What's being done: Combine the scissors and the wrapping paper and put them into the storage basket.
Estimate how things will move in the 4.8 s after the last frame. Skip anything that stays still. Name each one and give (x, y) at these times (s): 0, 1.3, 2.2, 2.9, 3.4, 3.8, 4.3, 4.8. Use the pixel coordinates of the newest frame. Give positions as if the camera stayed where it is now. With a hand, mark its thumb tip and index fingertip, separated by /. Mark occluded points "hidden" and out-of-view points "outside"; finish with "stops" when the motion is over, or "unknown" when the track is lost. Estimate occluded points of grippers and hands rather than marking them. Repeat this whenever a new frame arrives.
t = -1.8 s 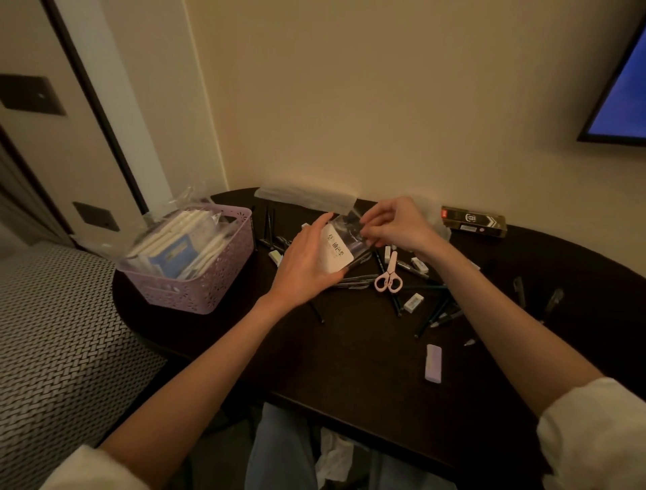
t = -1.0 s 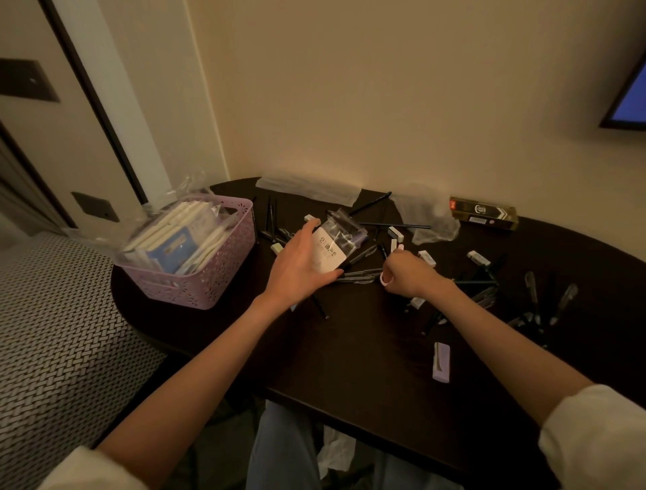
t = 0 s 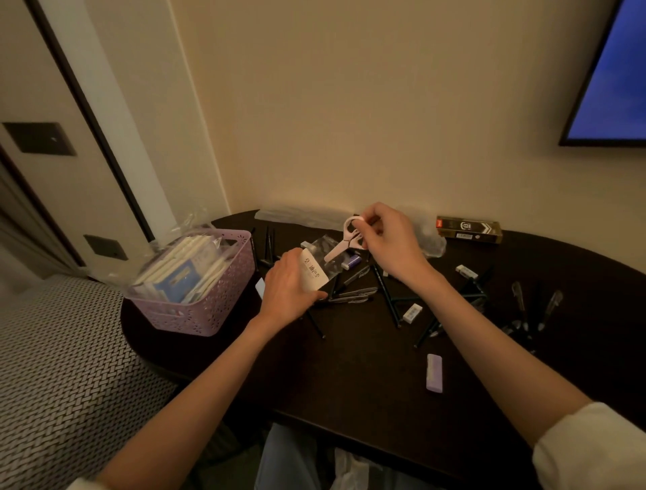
clear wrapper with white and blue card: (307, 271) (323, 271) (350, 293) (354, 301) (345, 309) (308, 307) (226, 253) (183, 227)
left hand: (328, 292)/(302, 247) (352, 272)/(309, 240) (324, 259)/(328, 256) (321, 264)/(331, 260) (327, 265)/(318, 258) (284, 267)/(280, 262) (201, 233)/(200, 232) (162, 238)/(162, 229)
right hand: (352, 219)/(356, 221) (333, 234)/(343, 230) (351, 250)/(346, 243) (359, 259)/(352, 251) (342, 259)/(350, 247) (306, 262)/(307, 262) (238, 211)/(239, 210) (222, 202)/(227, 206)

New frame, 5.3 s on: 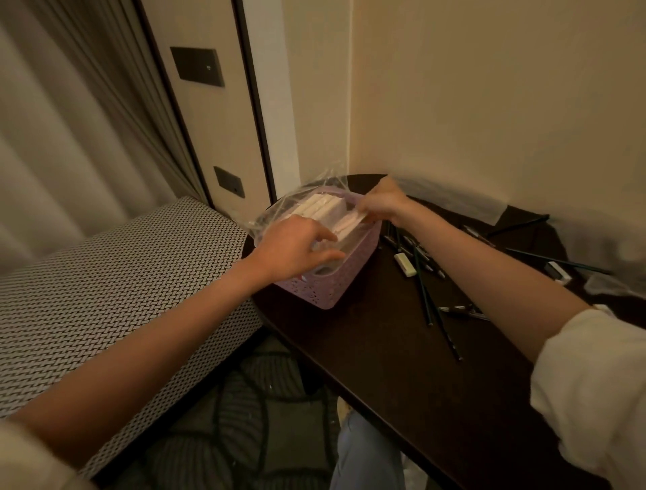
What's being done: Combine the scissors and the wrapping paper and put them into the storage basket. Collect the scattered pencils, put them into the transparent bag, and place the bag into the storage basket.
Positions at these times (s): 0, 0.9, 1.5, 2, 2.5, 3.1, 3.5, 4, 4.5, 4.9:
pink scissors: (348, 222) (340, 237) (340, 237) (333, 241) stops
clear wrapper with white and blue card: (340, 232) (338, 249) (330, 252) stops
bunch of dark green pencils: (561, 340) (561, 340) (561, 340) (561, 340) (561, 340) (561, 340) (551, 322) (560, 295) (519, 279) (507, 304)
left hand: (344, 247)/(339, 238) (334, 263)/(341, 245) (333, 237)/(339, 229) (442, 233)/(447, 212) (503, 292)/(506, 276) (501, 283)/(484, 293) (483, 291)/(475, 298) (472, 291)/(474, 296) (442, 286)/(444, 288) (428, 279)/(412, 284)
right hand: (355, 213)/(362, 205) (352, 241)/(354, 231) (374, 217)/(371, 218) (541, 276)/(539, 271) (624, 342)/(615, 326) (568, 323)/(575, 326) (537, 323)/(553, 317) (541, 284)/(538, 300) (501, 261)/(492, 278) (487, 282)/(481, 300)

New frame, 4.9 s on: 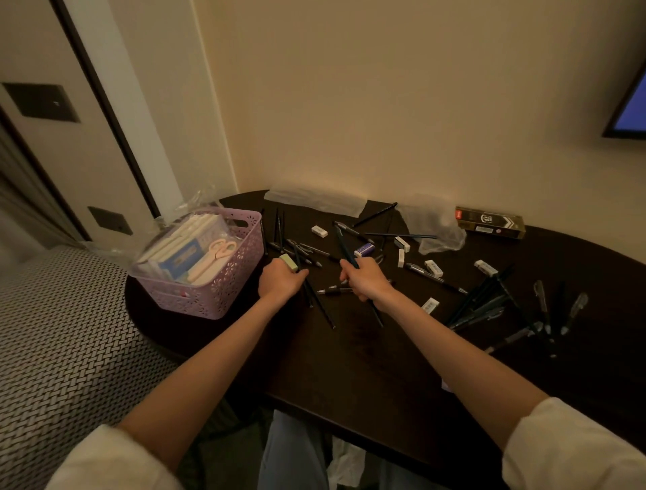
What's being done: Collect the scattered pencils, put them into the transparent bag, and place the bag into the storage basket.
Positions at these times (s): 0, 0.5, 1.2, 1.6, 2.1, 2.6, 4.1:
long translucent plastic bag: (316, 201) (316, 201) (316, 201) (316, 201) (316, 201) (319, 196) (292, 260)
bunch of dark green pencils: (357, 273) (325, 275) (357, 273) (375, 265) (436, 219) (431, 222) (402, 236)
left hand: (305, 270)/(294, 277) (284, 285)/(283, 290) (289, 273)/(297, 277) (333, 266)/(331, 262) (343, 220)/(340, 208) (345, 212)/(344, 213) (324, 229)/(320, 222)
right hand: (343, 260)/(341, 275) (308, 290)/(315, 281) (341, 261)/(345, 269) (360, 238)/(349, 247) (429, 202)/(423, 215) (423, 204)/(419, 212) (371, 209)/(369, 219)

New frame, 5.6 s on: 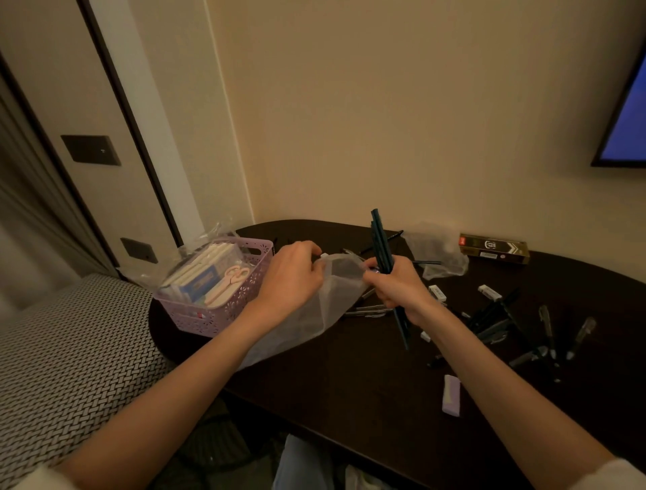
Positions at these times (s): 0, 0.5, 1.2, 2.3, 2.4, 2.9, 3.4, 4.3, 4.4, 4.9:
long translucent plastic bag: (306, 315) (310, 317) (285, 307) (312, 340) (310, 340) (324, 345) (319, 338) (297, 322) (297, 321) (287, 314)
bunch of dark green pencils: (390, 277) (433, 210) (338, 244) hidden hidden hidden hidden hidden hidden hidden
bunch of dark green pencils: (482, 319) hidden hidden (464, 344) (465, 344) (462, 336) (450, 328) (401, 193) (401, 190) (348, 208)
left hand: (326, 254)/(323, 240) (338, 254)/(338, 250) (306, 231)/(314, 256) (371, 281)/(381, 289) (369, 280)/(379, 288) (363, 272)/(372, 276) (350, 265)/(358, 274) (322, 243)/(331, 253) (321, 242)/(331, 248) (303, 226)/(310, 251)
right hand: (359, 273)/(360, 267) (428, 186)/(414, 202) (324, 225)/(325, 238) (475, 346)/(460, 334) (470, 346)/(459, 337) (466, 328)/(448, 321) (445, 333)/(437, 326) (403, 163)/(398, 180) (407, 155)/(387, 188) (331, 204)/(324, 223)

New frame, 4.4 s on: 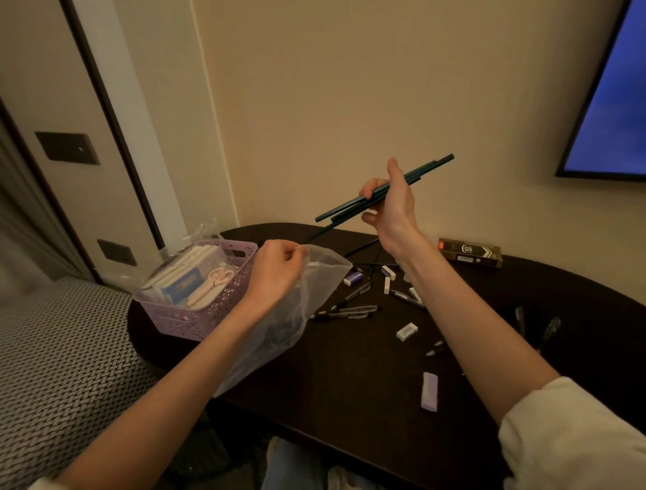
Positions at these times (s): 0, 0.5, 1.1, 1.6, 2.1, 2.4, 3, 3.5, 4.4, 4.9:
long translucent plastic bag: (281, 321) (271, 315) (246, 309) (252, 308) (292, 331) (292, 334) stops
bunch of dark green pencils: (382, 194) (333, 211) (282, 224) hidden hidden hidden hidden hidden hidden hidden
small bunch of dark green pencils: (389, 267) (389, 267) (389, 267) (389, 267) (389, 267) (370, 257) (374, 236) (374, 242) (403, 233) (405, 244)
left hand: (305, 243)/(315, 250) (288, 228)/(295, 252) (247, 213)/(257, 233) (260, 224)/(271, 235) (318, 262)/(325, 273) (330, 267)/(330, 276) (344, 251)/(340, 255) (334, 237)/(334, 233) (346, 249)/(343, 254) (357, 254)/(362, 255)
right hand: (388, 162)/(369, 193) (315, 208)/(309, 225) (262, 229)/(268, 232) (318, 216)/(317, 217) (385, 262)/(378, 260) (382, 262)/(376, 260) (374, 244)/(368, 240) (370, 260)/(365, 259) (400, 226)/(395, 229) (395, 222)/(385, 236)

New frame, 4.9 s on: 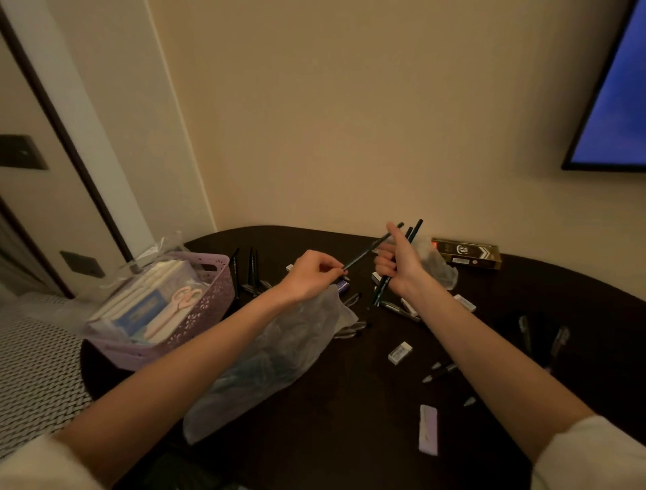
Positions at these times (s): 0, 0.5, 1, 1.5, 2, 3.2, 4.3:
long translucent plastic bag: (278, 359) (278, 359) (265, 357) (251, 338) (231, 328) (280, 370) (280, 370)
bunch of dark green pencils: (252, 372) (252, 372) (242, 373) (241, 354) (223, 348) (241, 394) hidden
small bunch of dark green pencils: (396, 263) (430, 264) (413, 258) (320, 241) (263, 231) hidden hidden
dark green pencils: (253, 268) (253, 268) (253, 268) (253, 268) (253, 268) (253, 268) (271, 263)
left hand: (341, 268)/(347, 268) (338, 269)/(326, 277) (326, 282)/(316, 283) (282, 225)/(282, 244) (239, 217)/(243, 232) (237, 231)/(241, 236) (238, 262)/(226, 255)
right hand: (384, 228)/(372, 244) (438, 248)/(427, 249) (406, 248)/(395, 256) (298, 232)/(293, 249) (241, 216)/(245, 231) (271, 240)/(274, 243) (262, 245)/(264, 252)

